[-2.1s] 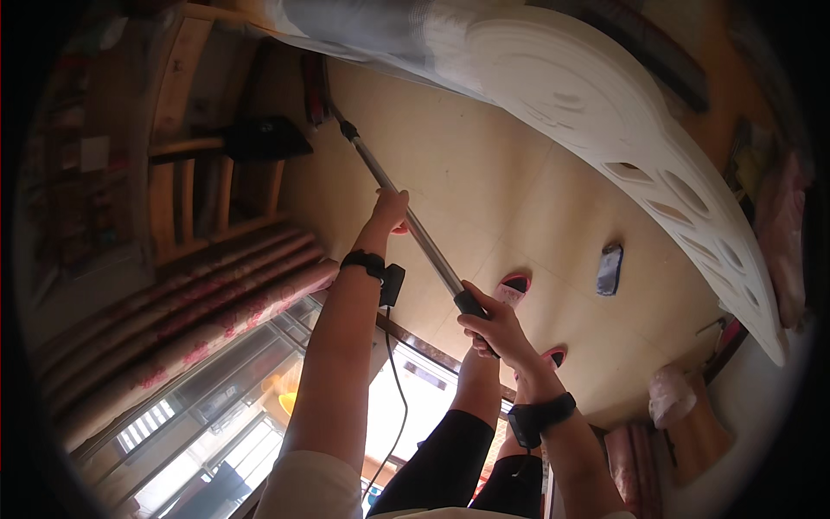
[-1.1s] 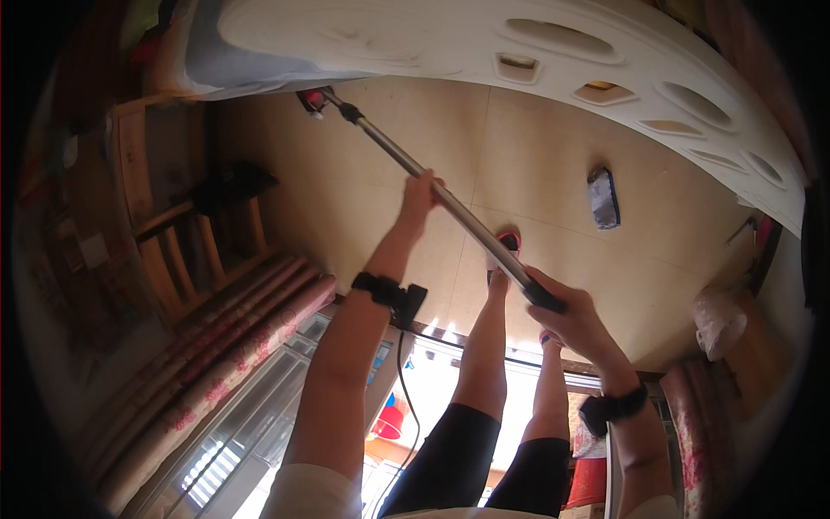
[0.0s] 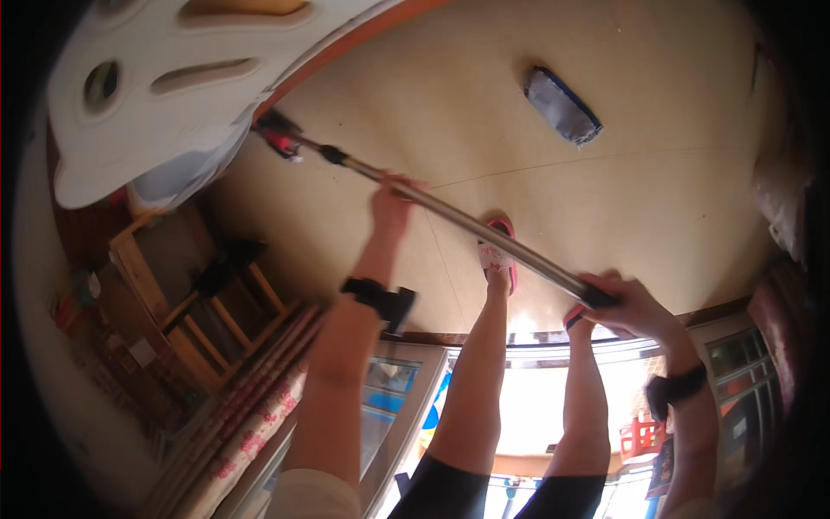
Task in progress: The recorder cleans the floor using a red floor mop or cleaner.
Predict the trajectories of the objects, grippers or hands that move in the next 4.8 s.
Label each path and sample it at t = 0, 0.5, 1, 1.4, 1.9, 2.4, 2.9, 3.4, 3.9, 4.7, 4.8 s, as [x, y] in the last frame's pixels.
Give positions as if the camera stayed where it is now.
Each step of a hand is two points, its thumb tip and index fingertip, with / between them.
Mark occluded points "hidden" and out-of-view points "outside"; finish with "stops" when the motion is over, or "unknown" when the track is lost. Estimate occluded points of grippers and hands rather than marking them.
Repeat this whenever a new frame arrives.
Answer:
red flat mop with metal pole: [366, 170] [402, 157] [565, 161] [578, 214] [554, 240] [609, 222] [648, 186] [593, 325] [587, 381] [582, 347] [581, 349]
blue-gray zippered pouch: [562, 105] [562, 105] [562, 105] [562, 105] [562, 105] [562, 105] [562, 105] [562, 105] [562, 105] [562, 105] [622, 121]
left hand: [381, 173]/[394, 179] [403, 164]/[410, 172] [594, 239]/[594, 252] [578, 251]/[579, 265] [557, 271]/[548, 276] [604, 280]/[594, 268] [635, 220]/[615, 220] [582, 381]/[586, 362] [601, 415]/[591, 422] [591, 402]/[592, 411] [591, 402]/[591, 412]
right hand: [592, 320]/[581, 279] [501, 244]/[491, 224] [615, 355]/[616, 326] [606, 434]/[610, 407] [581, 464]/[578, 444] [563, 501]/[561, 476] [582, 481]/[574, 457] outside [614, 516]/[607, 512] [623, 165]/[627, 141] [622, 167]/[624, 146]

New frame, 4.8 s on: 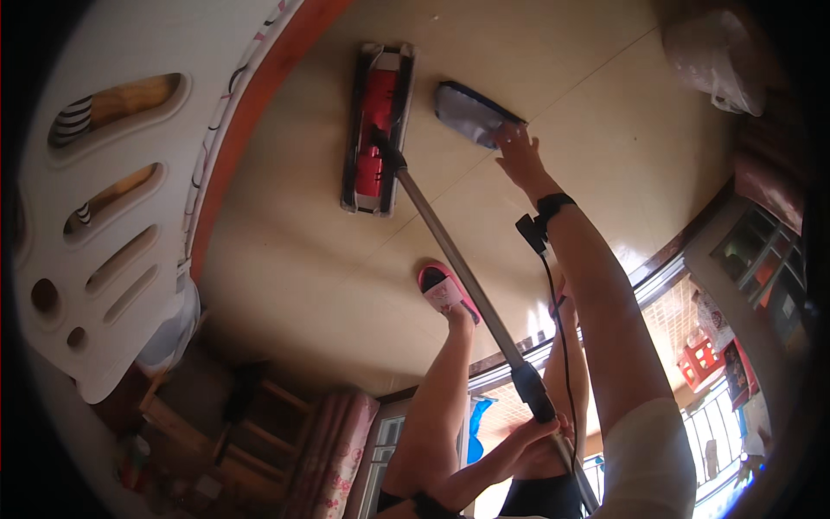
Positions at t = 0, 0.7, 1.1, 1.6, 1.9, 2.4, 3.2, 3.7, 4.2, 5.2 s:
red flat mop with metal pole: [521, 371] [516, 391] [512, 395] [522, 414] [583, 399] [599, 517] hidden hidden [230, 511] [163, 405]
blue-gray zippered pouch: [477, 115] [553, 243] [561, 296] [595, 325] [725, 432] hidden hidden hidden hidden hidden
left hand: [551, 418]/[563, 422] [559, 442]/[555, 428] [553, 446]/[547, 430] [563, 458]/[561, 449] [626, 431]/[624, 428] outside [700, 348]/[693, 267] unknown
right hand: [503, 159]/[493, 138] [557, 249]/[566, 216] [582, 290]/[581, 287] [615, 339]/[615, 339] [726, 433]/[724, 430] unknown

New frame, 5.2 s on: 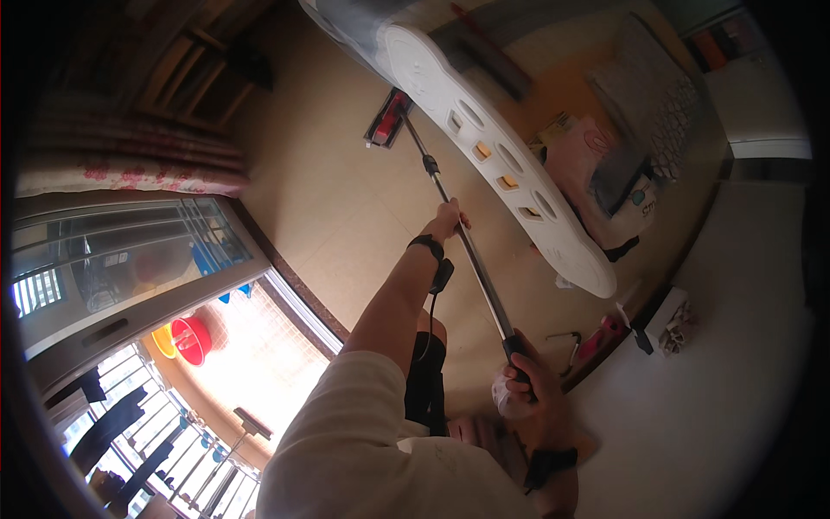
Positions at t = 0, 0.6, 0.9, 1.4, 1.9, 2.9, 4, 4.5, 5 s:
red flat mop with metal pole: [438, 183] [499, 334] [473, 375] [484, 406] [434, 255] [519, 387] [461, 250] [297, 238] [372, 357]
left hand: [456, 195]/[460, 209] [500, 342]/[500, 349] [475, 383]/[474, 384] [478, 440]/[481, 435] [465, 299]/[461, 282] [531, 408]/[532, 406] [488, 269]/[481, 268] [342, 240]/[342, 242] [417, 344]/[424, 344]
right hand: [519, 359]/[518, 335] [503, 487]/[506, 469] [481, 518]/[473, 517] outside [491, 445]/[486, 435] [559, 515]/[564, 503] [540, 420]/[541, 443] [398, 358]/[404, 333] [512, 452]/[509, 427]

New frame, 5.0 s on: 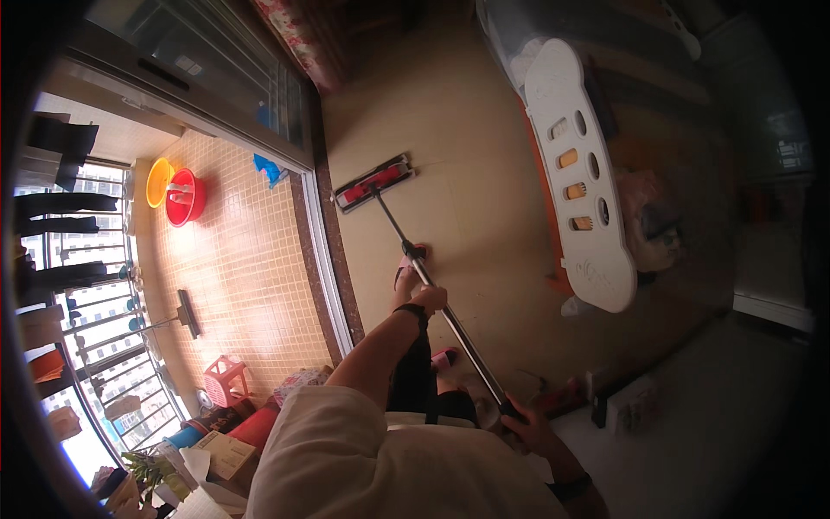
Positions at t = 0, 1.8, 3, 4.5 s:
red flat mop with metal pole: [420, 269] [444, 324] [521, 423] [516, 359]
left hand: [453, 291]/[457, 295] [463, 347]/[464, 349] [505, 449]/[510, 447] [527, 351]/[527, 359]
right hand: [509, 422]/[515, 395] [531, 470]/[540, 448] outside [639, 428]/[636, 407]

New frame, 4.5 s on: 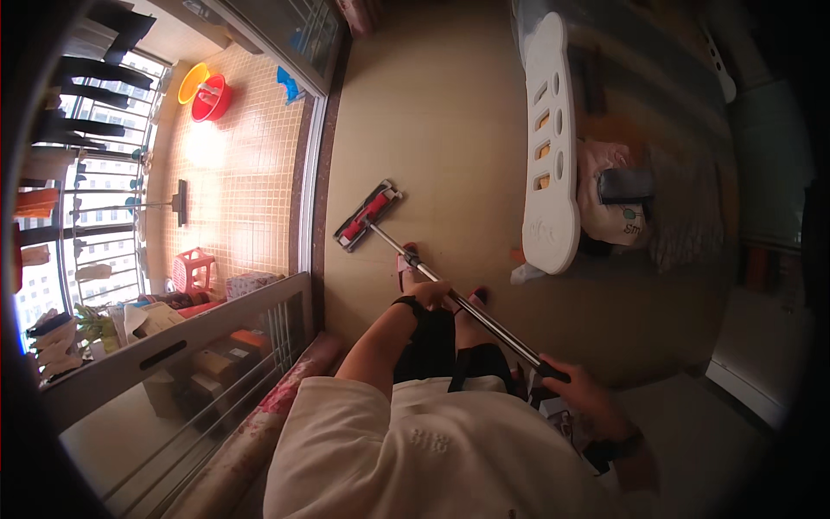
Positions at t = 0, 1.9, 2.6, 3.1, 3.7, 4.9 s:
red flat mop with metal pole: [425, 270] [318, 367] [347, 324] [441, 301] [501, 307] [421, 257]
left hand: [451, 281]/[450, 290] [349, 341]/[357, 345] [393, 292]/[402, 298] [478, 279]/[486, 290] [528, 283]/[534, 294] [445, 241]/[451, 248]
right hand: [547, 381]/[548, 354] [348, 364]/[336, 350] [440, 354]/[426, 326] [593, 380]/[589, 354] [655, 353]/[644, 331] [573, 303]/[565, 281]

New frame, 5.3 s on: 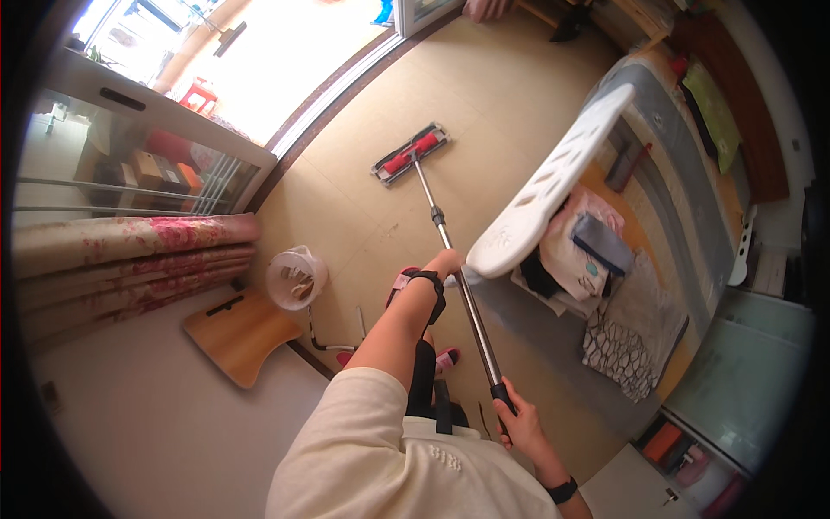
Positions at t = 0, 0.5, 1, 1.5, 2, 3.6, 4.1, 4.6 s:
red flat mop with metal pole: [444, 234] [457, 369] [427, 296] [361, 217] [390, 292] [364, 254] [438, 309] [480, 388]
left hand: [464, 256]/[459, 267] [466, 385]/[464, 384] [452, 317]/[448, 319] [390, 246]/[384, 245] [432, 315]/[428, 309] [397, 251]/[398, 258] [444, 317]/[438, 317] [459, 356]/[464, 362]
right hand: [499, 405]/[505, 382] [527, 495]/[520, 485] [533, 443]/[526, 426] [463, 355]/[457, 342] [523, 418]/[517, 402] [468, 346]/[465, 337] [534, 428]/[530, 412] [617, 450]/[617, 435]

